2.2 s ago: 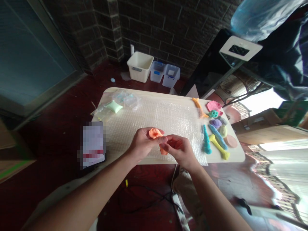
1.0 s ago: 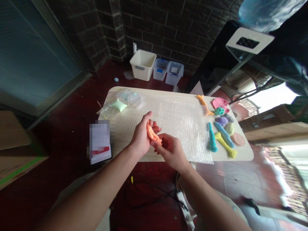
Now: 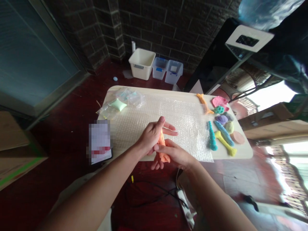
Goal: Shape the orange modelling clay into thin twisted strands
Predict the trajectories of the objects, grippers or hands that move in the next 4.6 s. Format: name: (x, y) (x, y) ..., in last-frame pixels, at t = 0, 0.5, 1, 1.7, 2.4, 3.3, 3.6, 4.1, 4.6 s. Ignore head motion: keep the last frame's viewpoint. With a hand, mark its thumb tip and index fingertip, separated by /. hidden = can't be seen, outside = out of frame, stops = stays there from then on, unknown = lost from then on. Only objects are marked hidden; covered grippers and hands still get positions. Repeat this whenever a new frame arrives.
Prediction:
orange modelling clay: (163, 144) (169, 134) (153, 131) (153, 141) (160, 140) (156, 130) (162, 134) (162, 132) (161, 135)
left hand: (165, 115)/(174, 130) (163, 118)/(167, 120) (157, 109)/(155, 120) (151, 105)/(149, 128) (156, 110)/(156, 129) (140, 102)/(146, 121) (149, 100)/(153, 121) (155, 103)/(158, 122) (149, 104)/(153, 123)
right hand: (154, 147)/(153, 154) (161, 134)/(164, 141) (163, 132)/(162, 125) (168, 127)/(156, 134) (165, 124)/(161, 142) (164, 118)/(155, 135) (169, 114)/(161, 135) (166, 117)/(164, 132) (163, 118)/(161, 137)

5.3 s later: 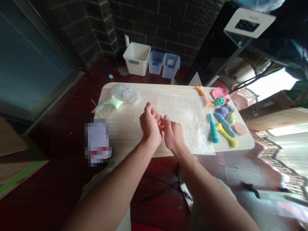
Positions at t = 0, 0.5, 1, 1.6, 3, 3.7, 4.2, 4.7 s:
orange modelling clay: (162, 128) (162, 126) (159, 127) (161, 127) (155, 119) (152, 117) (158, 118) (169, 122)
left hand: (151, 101)/(152, 118) (150, 101)/(152, 116) (145, 101)/(143, 116) (147, 98)/(145, 114) (145, 98)/(145, 109) (148, 101)/(148, 108) (157, 105)/(158, 110) (170, 110)/(174, 111)
right hand: (163, 116)/(160, 132) (167, 112)/(162, 131) (164, 113)/(161, 136) (168, 114)/(167, 136) (183, 112)/(175, 131) (199, 110)/(190, 117) (198, 113)/(200, 111) (176, 118)/(179, 115)

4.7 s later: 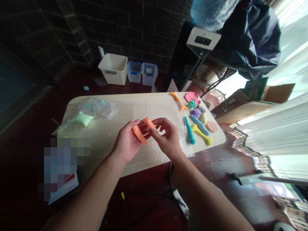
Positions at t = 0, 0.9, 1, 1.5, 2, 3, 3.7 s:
orange modelling clay: (141, 133) (135, 128) (132, 129) (139, 136) (130, 130) (143, 136) (136, 136)
left hand: (141, 121)/(145, 121) (134, 117)/(134, 118) (132, 116)/(133, 118) (140, 122)/(140, 125) (129, 121)/(139, 124) (139, 123)/(148, 125) (129, 126)/(142, 129)
right hand: (148, 128)/(151, 124) (136, 139)/(141, 147) (136, 140)/(141, 148) (155, 123)/(152, 124) (128, 152)/(126, 129) (144, 138)/(144, 132) (137, 140)/(135, 136)

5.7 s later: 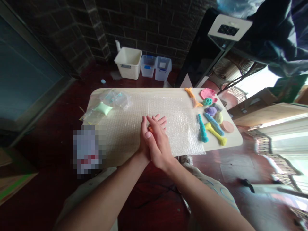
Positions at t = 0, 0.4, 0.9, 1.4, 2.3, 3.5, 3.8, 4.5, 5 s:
orange modelling clay: (150, 129) (167, 131) (167, 136) (169, 139) (168, 136) (162, 143) (159, 142) (161, 139) (164, 135)
left hand: (146, 117)/(161, 115) (162, 121)/(172, 129) (165, 123)/(168, 143) (169, 123)/(171, 142) (173, 142)/(171, 138) (162, 141)/(159, 144) (159, 142)/(158, 145) (165, 140)/(161, 143) (165, 139)/(163, 139)

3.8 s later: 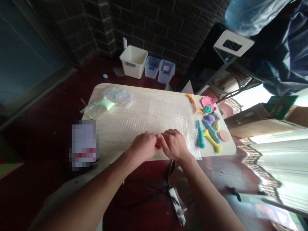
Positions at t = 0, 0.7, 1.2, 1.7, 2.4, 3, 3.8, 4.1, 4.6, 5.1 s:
orange modelling clay: (158, 143) (161, 140) (165, 137) (164, 140) (168, 135) (167, 129) (162, 122) (160, 121) (158, 125) (159, 128)
left hand: (159, 143)/(157, 146) (166, 142)/(161, 144) (165, 141)/(162, 140) (165, 142)/(162, 144) (171, 136)/(169, 143) (171, 131)/(171, 133) (163, 121)/(162, 120) (165, 124)/(163, 123) (162, 121)/(159, 122) (166, 125)/(165, 123)
right hand: (157, 135)/(163, 145) (164, 128)/(169, 145) (170, 125)/(169, 138) (163, 129)/(166, 142) (170, 123)/(170, 135) (171, 124)/(168, 122) (173, 125)/(171, 121) (164, 133)/(163, 126) (161, 134)/(158, 134) (159, 133)/(159, 142)

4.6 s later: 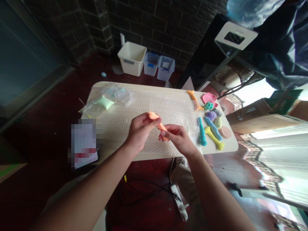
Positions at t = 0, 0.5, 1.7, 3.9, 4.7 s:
orange modelling clay: (158, 123) (160, 126) (158, 128) (159, 125) (171, 124)
left hand: (163, 119)/(160, 121) (167, 123)/(166, 121) (164, 122)/(164, 123) (147, 111)/(162, 119) (168, 124)/(172, 125)
right hand: (162, 133)/(159, 132) (160, 132)/(160, 140) (167, 138)/(164, 120) (153, 120)/(153, 117) (177, 109)/(168, 110)

